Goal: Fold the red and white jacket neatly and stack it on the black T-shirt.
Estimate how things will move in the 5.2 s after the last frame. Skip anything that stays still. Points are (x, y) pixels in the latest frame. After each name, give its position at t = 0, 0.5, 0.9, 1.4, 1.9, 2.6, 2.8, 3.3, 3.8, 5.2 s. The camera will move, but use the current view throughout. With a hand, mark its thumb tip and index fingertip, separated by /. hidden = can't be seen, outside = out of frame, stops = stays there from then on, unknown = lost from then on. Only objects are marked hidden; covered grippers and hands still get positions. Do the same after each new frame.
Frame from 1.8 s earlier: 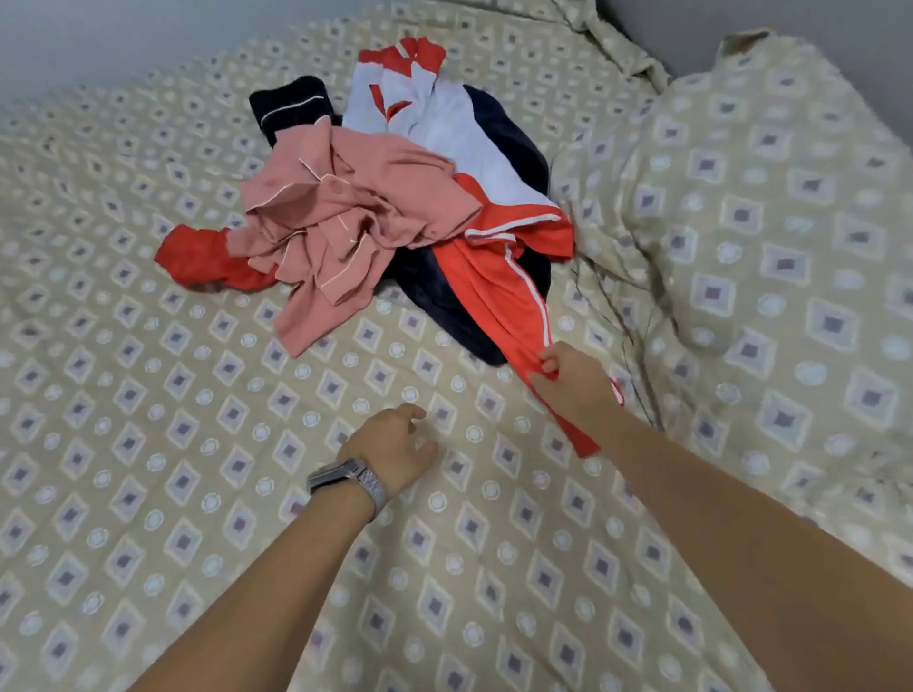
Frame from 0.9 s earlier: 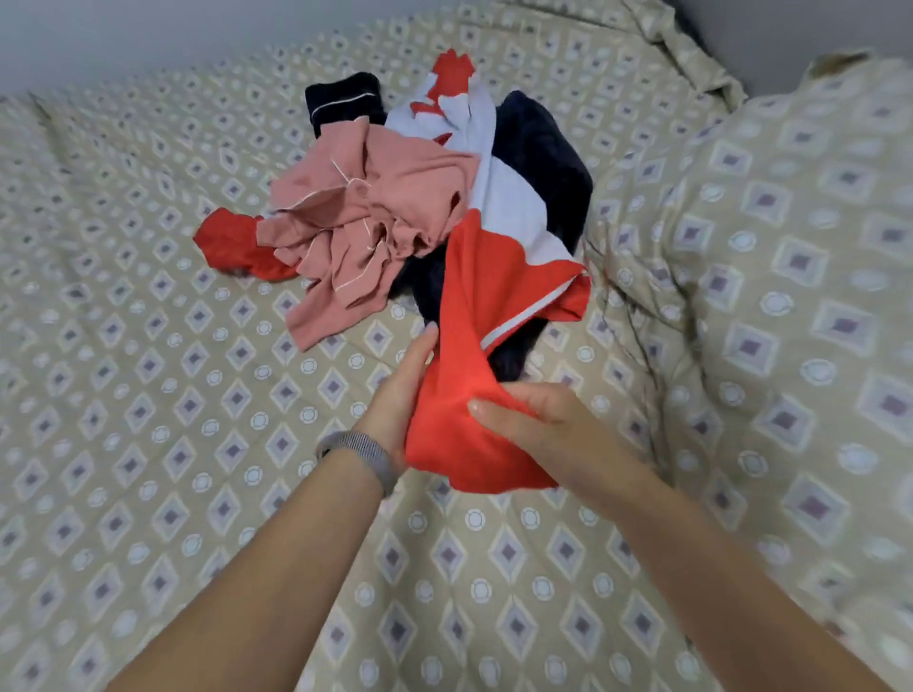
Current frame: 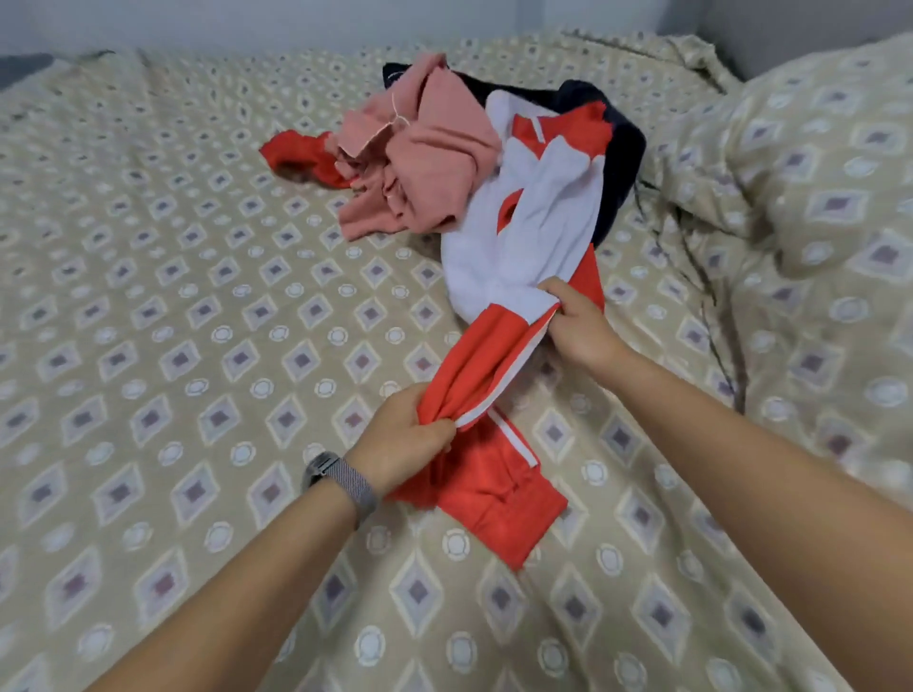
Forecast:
red and white jacket: (514, 271) (570, 394) (554, 292) hidden hidden hidden hidden hidden (631, 551) (459, 353)
left hand: (454, 429)/(460, 414) (589, 297)/(640, 109) unknown
right hand: (541, 309)/(523, 305) (719, 239)/(674, 216) unknown

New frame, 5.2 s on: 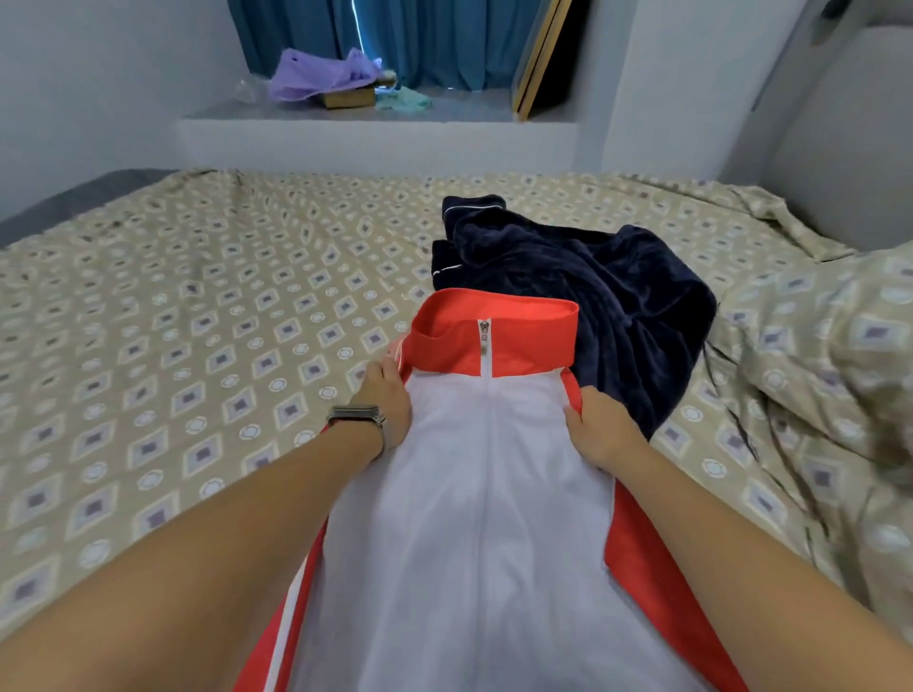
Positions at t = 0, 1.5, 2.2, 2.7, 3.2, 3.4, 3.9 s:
red and white jacket: (482, 521) outside outside outside outside outside outside
left hand: (399, 389)/(390, 364) outside outside outside outside outside unknown
right hand: (564, 405)/(579, 413) outside outside unknown

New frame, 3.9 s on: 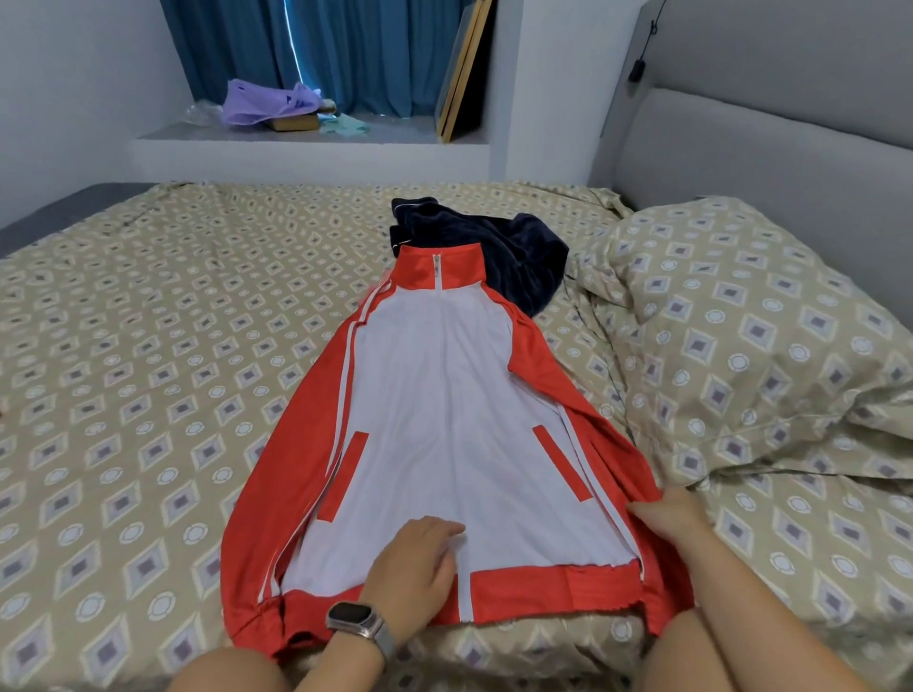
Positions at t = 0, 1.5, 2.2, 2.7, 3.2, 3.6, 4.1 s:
red and white jacket: (449, 435) (420, 421) (445, 423) (437, 431) (439, 430) (436, 424) (440, 420)
left hand: (457, 543)/(469, 519) (375, 470)/(382, 468) (453, 531)/(438, 486) (371, 455)/(384, 441) (364, 500)/(355, 493) (365, 511)/(356, 494) (371, 489)/(349, 485)
right hand: (627, 503)/(635, 507) (493, 339)/(492, 338) (499, 350)/(522, 353) (527, 362)/(527, 359) (523, 368)/(516, 362) (519, 373)/(524, 349) (533, 355)/(555, 355)

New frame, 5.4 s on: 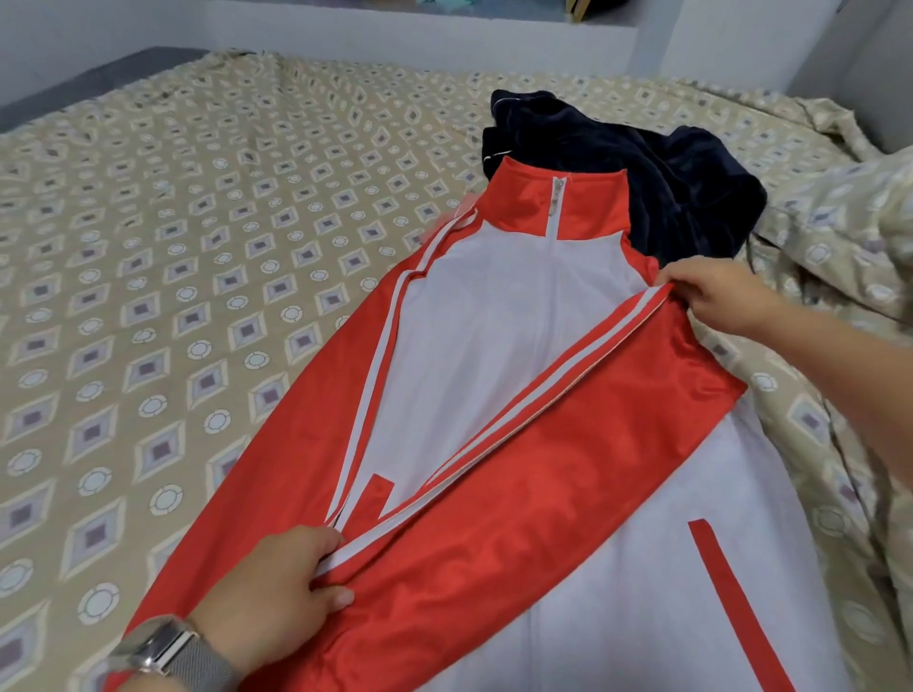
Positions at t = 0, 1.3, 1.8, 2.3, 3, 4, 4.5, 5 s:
red and white jacket: (528, 442) (515, 462) (449, 467) (448, 555) (545, 508) (536, 427) (547, 421) (541, 405)
left hand: (361, 586)/(358, 569) (253, 525)/(214, 513) (144, 470)/(205, 474) (350, 522)/(351, 449) (492, 509)/(469, 443) (448, 305)/(412, 311) (508, 246)/(482, 192) (521, 236)/(476, 212)
right hand: (686, 291)/(659, 295) (469, 342)/(463, 341) (245, 427)/(317, 426) (340, 612)/(325, 541) outside (694, 581)/(689, 550) (673, 510)/(689, 491) (664, 520)/(684, 505)

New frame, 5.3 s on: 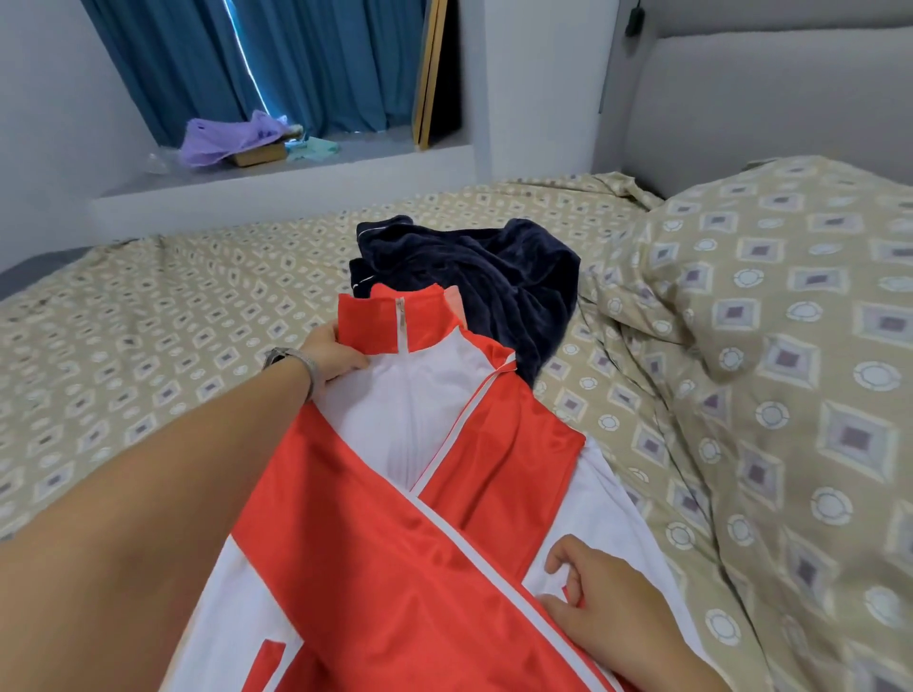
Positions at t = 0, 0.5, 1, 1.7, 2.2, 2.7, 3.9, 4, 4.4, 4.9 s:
red and white jacket: (421, 514) (426, 573) (421, 553) (431, 580) outside outside outside outside outside outside
left hand: (368, 365)/(370, 344) (300, 434)/(334, 451) (369, 446)/(331, 385) (304, 451)/(295, 432) outside outside outside outside outside outside
right hand: (536, 591)/(549, 574) (535, 593)/(545, 577) (434, 403)/(465, 339) (493, 441)/(504, 418) outside outside outside outside outside outside

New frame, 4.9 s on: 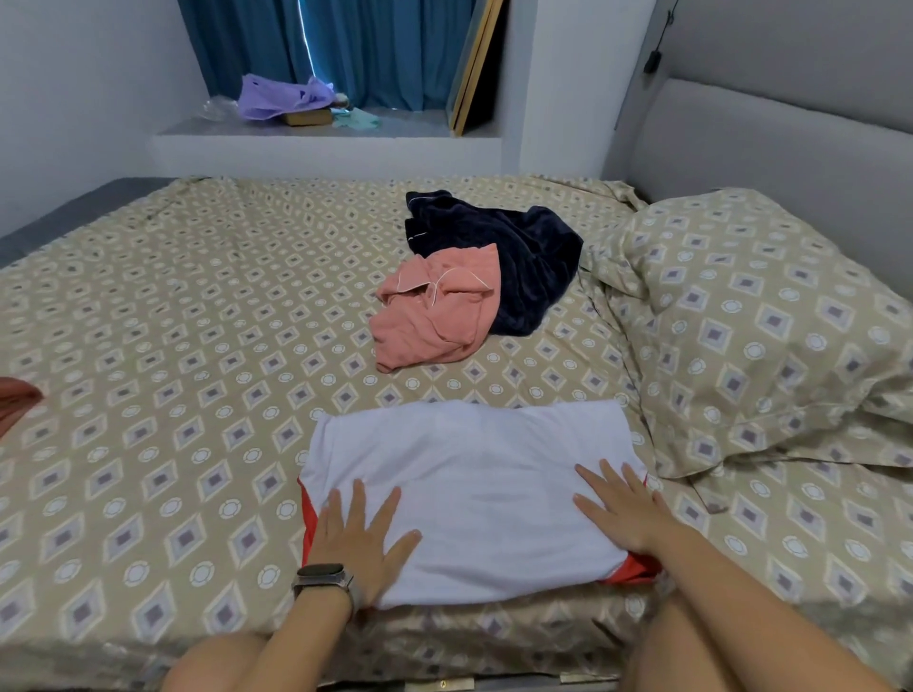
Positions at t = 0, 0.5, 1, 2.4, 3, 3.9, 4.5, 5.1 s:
red and white jacket: (478, 499) (478, 499) (478, 499) (416, 485) (362, 495) (381, 502) (308, 457) outside
left hand: (415, 525)/(395, 482) (497, 476)/(490, 437) (456, 434)/(441, 408) (323, 469)/(339, 478) (320, 484)/(299, 495) (343, 498)/(349, 503) (260, 432)/(261, 431) outside
right hand: (575, 495)/(577, 463) (504, 467)/(500, 428) (522, 435)/(536, 408) (436, 432)/(455, 382) (350, 458)/(346, 423) (420, 505)/(431, 501) (341, 449)/(368, 430) (27, 348)/(68, 337)

